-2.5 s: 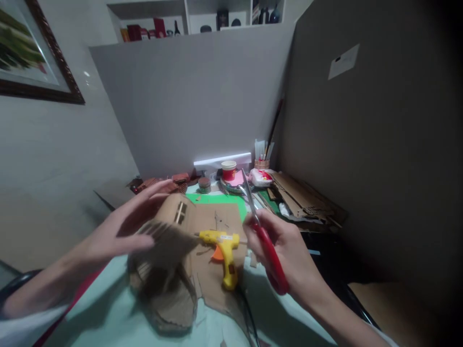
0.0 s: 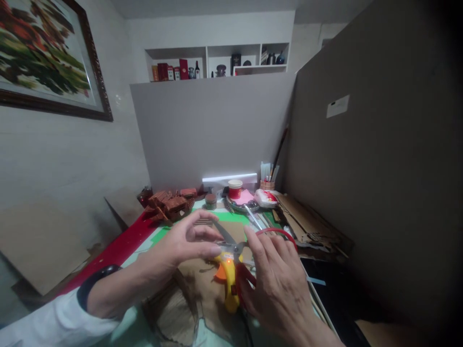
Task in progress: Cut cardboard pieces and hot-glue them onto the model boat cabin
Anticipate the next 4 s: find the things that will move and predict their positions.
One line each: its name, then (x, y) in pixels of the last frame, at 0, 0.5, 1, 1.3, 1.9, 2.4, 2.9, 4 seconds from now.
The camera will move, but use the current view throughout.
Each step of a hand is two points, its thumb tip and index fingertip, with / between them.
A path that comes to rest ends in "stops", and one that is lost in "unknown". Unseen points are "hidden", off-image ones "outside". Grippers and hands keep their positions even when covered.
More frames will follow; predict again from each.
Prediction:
red-handled scissors: (243, 250) (246, 245) (251, 241) (251, 241) (247, 243) (259, 240) (273, 241) (248, 254)
cardboard model boat cabin: (203, 232) (198, 224) (198, 224) (198, 224) (195, 223) (217, 224) (242, 240) (201, 257)
left hand: (224, 247)/(218, 220) (195, 213)/(188, 202) (145, 233)/(137, 239) (199, 228)/(198, 201) (200, 221)/(205, 209) (213, 214)/(222, 218) (218, 231)/(236, 233) (173, 254)/(186, 222)
right hand: (245, 259)/(245, 228) (249, 253)/(249, 224) (254, 253)/(252, 228) (254, 254)/(253, 226) (252, 253)/(251, 228) (245, 251)/(253, 226) (256, 243)/(260, 225) (232, 259)/(226, 281)

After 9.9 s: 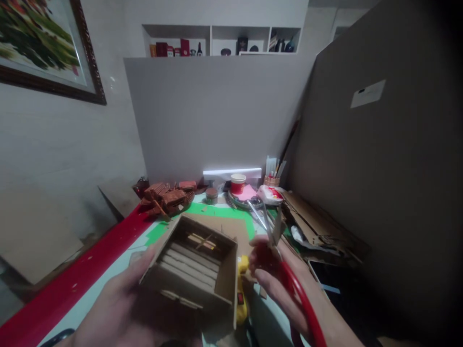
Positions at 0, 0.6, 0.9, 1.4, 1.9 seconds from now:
red-handled scissors: (279, 256) (253, 271) (253, 272) (270, 253) hidden
cardboard model boat cabin: (194, 275) (201, 289) (201, 289) (197, 291) (197, 285)
left hand: (160, 245)/(201, 254) (163, 258)/(201, 282) (173, 250)/(198, 272) (159, 289)/(201, 252) (170, 250)/(193, 223)
right hand: (252, 265)/(250, 248) (250, 288)/(244, 254) (257, 291)/(249, 262) (251, 261)/(250, 260) unknown

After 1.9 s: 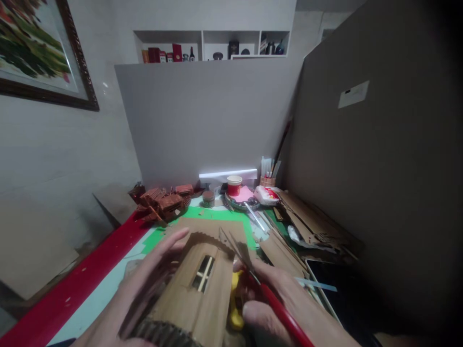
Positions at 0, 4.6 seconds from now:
cardboard model boat cabin: (194, 292) (183, 299)
left hand: (165, 258)/(188, 228) outside/(159, 236)

